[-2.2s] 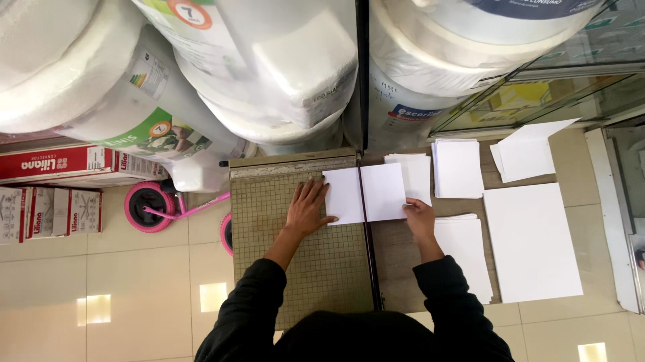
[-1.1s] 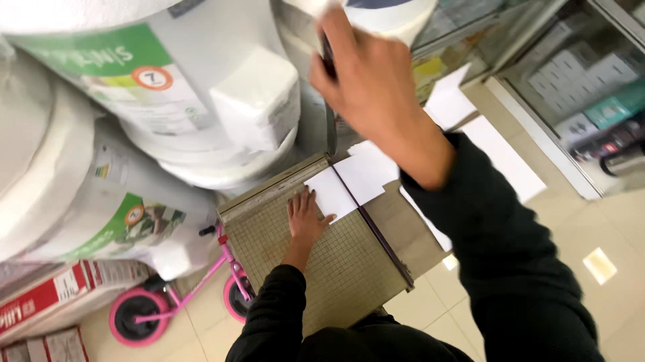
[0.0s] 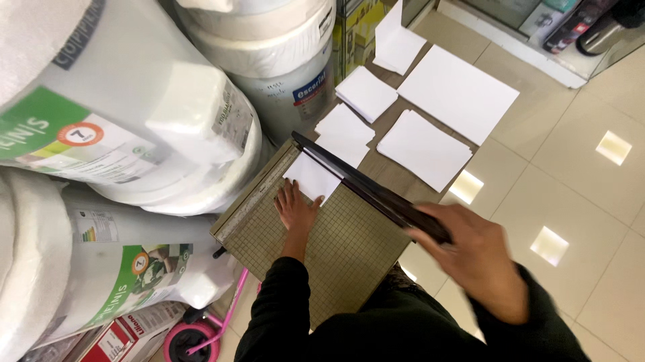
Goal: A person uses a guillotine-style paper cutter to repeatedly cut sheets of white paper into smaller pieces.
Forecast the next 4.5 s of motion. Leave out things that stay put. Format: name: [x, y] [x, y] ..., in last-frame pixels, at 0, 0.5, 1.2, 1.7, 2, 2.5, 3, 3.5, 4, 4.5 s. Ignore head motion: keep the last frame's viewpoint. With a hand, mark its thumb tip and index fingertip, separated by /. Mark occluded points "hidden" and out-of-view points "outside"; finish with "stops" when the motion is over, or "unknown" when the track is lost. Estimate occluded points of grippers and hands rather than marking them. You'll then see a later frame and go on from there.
black paper cutter blade arm: [361, 184] [235, 85] [229, 65] stops
white paper sheets, first batch: [311, 178] [314, 181] [328, 168] [352, 148] [349, 144] [349, 136] [352, 128] [351, 128] [350, 127] [349, 131]
small white cut paper pieces: [344, 150] [344, 150] [344, 150] [330, 158] [327, 156] [343, 152] hidden hidden hidden hidden
left hand: [322, 195]/[293, 180] [322, 197]/[294, 183] [337, 180]/[313, 172] [349, 149]/[337, 159] [341, 149]/[337, 160] [326, 134]/[319, 143] [328, 108]/[321, 112] [333, 103]/[330, 117] [331, 102]/[330, 115] [355, 143]/[351, 140]
right hand: [408, 232]/[419, 210] [182, 55]/outside [340, 163]/[342, 158] [364, 148]/[369, 143] [369, 144]/[370, 140] [378, 153]/[370, 124] [373, 150]/[365, 124] [367, 146]/[363, 127] [366, 146]/[361, 129] [388, 165]/[384, 159]

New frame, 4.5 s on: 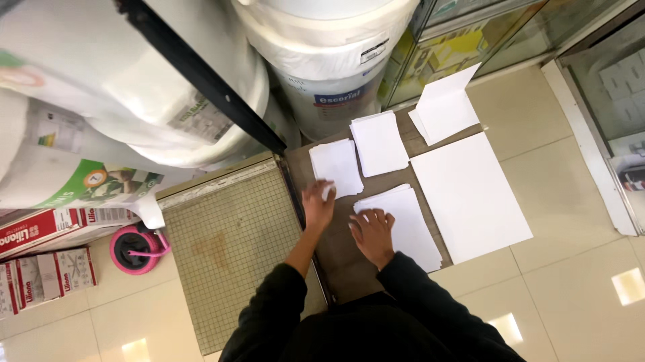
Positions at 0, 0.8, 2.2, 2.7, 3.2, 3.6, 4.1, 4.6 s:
white paper sheets, second batch: [405, 226] [405, 226] [391, 224] [391, 221] [407, 237] [406, 234] [398, 234] [422, 216]
single white paper sheet: hidden hidden hidden hidden hidden hidden [374, 248] [385, 233]
left hand: [331, 186]/[331, 180] [368, 297]/[362, 277] [373, 268]/[372, 266] [379, 243]/[376, 240] [382, 265]/[380, 252] [389, 272]/[381, 253] [375, 247]/[377, 238] [365, 241]/[360, 229]
right hand: [350, 224]/[351, 216] [397, 266]/[423, 242] [407, 268]/[392, 252] [416, 264]/[406, 254] [425, 238]/[430, 215] [422, 228]/[425, 214] [421, 233]/[420, 223] [445, 224]/[448, 219]

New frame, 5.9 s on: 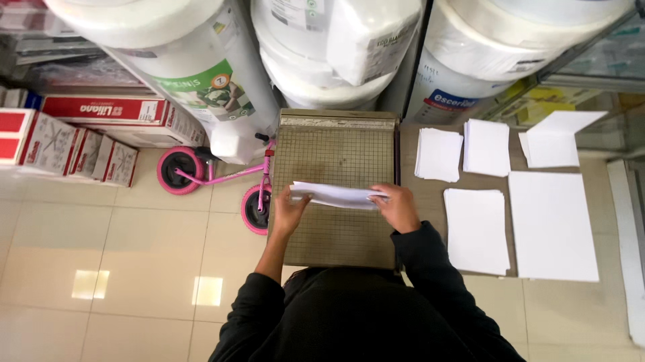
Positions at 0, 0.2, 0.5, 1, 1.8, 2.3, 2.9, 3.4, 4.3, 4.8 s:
white paper sheets, second batch: [339, 195] [339, 192] [340, 193] [343, 193] [345, 201] [348, 201] [355, 172] [343, 186] stops
left hand: [314, 196]/[302, 182] [311, 195]/[307, 186] [310, 194]/[307, 184] [310, 192]/[304, 179] [294, 179]/[316, 192] [293, 179]/[319, 194] [325, 173]/[333, 167] [310, 181]/[315, 174] [307, 184]/[310, 171] [302, 185]/[306, 179]
right hand: [371, 193]/[370, 189] [367, 200]/[384, 174] [366, 201]/[376, 186] [373, 201]/[374, 188] [388, 187]/[371, 199] [399, 188]/[375, 202] [415, 192]/[413, 191] [377, 191]/[392, 157] [373, 192]/[379, 173] [380, 196]/[376, 189]

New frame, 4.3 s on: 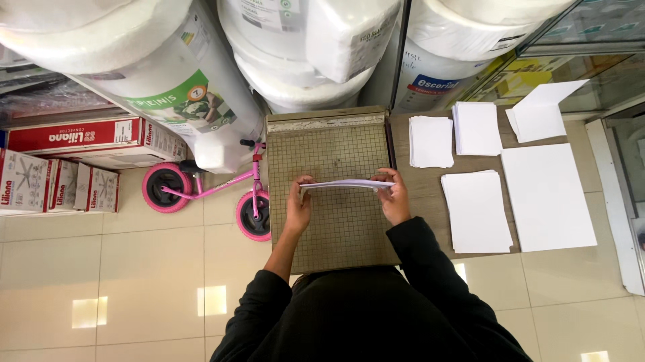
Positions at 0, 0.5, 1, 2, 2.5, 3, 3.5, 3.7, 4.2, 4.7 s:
white paper sheets, second batch: [346, 184] [345, 186] [347, 192] [386, 151] stops
left hand: [310, 190]/[310, 178] [304, 192]/[306, 186] [313, 200]/[315, 193] [351, 155]/[347, 148] [353, 157]/[346, 146] [352, 157]/[345, 144] [351, 156]/[343, 144] [352, 156]/[343, 142] [356, 160]/[351, 138] [358, 162]/[354, 138]
right hand: [376, 190]/[381, 170] [383, 192]/[379, 186] [404, 204]/[396, 194] [424, 166]/[426, 155] stops

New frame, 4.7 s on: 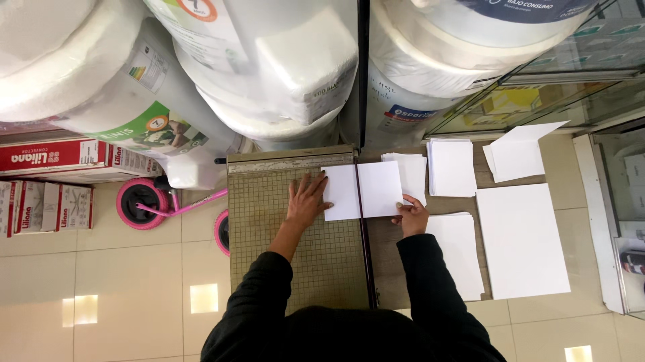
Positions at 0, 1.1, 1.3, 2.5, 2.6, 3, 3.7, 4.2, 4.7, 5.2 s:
black paper cutter blade arm: [363, 60] [358, 33] [378, 129] [375, 265] [380, 278] [349, 160] [364, 71] stops
white paper sheets, second batch: [362, 191] [356, 191] [358, 196] [345, 196] [344, 198] [341, 198] [342, 204] [381, 204] [393, 201] [408, 196]
left hand: [332, 204]/[327, 179] [327, 204]/[323, 176] [330, 210]/[326, 180] [335, 211]/[329, 182] [333, 211]/[327, 182] [333, 206]/[326, 179] [336, 217]/[328, 192] [366, 228]/[364, 208] [396, 214]/[374, 204] [407, 217]/[390, 204]
right hand: [399, 205]/[404, 196] outside [412, 72]/[405, 54] [376, 359]/outside outside [347, 145]/[357, 139] [382, 186]/[385, 187] [399, 224]/[401, 221] [402, 223]/[408, 221] [408, 221]/[412, 222]

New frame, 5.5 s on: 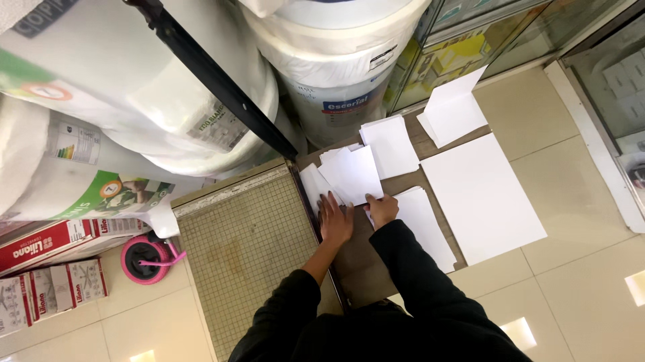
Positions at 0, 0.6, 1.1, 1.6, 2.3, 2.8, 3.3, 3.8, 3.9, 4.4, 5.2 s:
white paper sheets, second batch: [355, 176] [387, 162] [398, 158] [369, 173] [348, 179] [344, 172] [347, 175] [349, 171] [349, 172] [347, 171] [340, 172]
small white cut paper pieces: [316, 187] [338, 204] [337, 204] [341, 180] [332, 178] hidden hidden hidden hidden hidden hidden
left hand: [351, 203]/[329, 192] [358, 227]/[357, 199] [364, 216]/[346, 187] [325, 185]/[316, 174] [317, 177]/[316, 177] [312, 171]/[316, 167] [354, 141]/[347, 135] [354, 137]/[349, 145] [353, 135]/[349, 145] [349, 133]/[349, 144] [359, 154]/[342, 143]
right hand: [366, 195]/[371, 197] [393, 187]/[396, 191] [403, 186]/[406, 185] [374, 196]/[379, 195] [345, 201]/[353, 178] [345, 208]/[351, 179] [357, 203]/[353, 181] [356, 198]/[350, 182] [357, 198]/[351, 183] [356, 198]/[351, 181] [355, 199]/[345, 185]

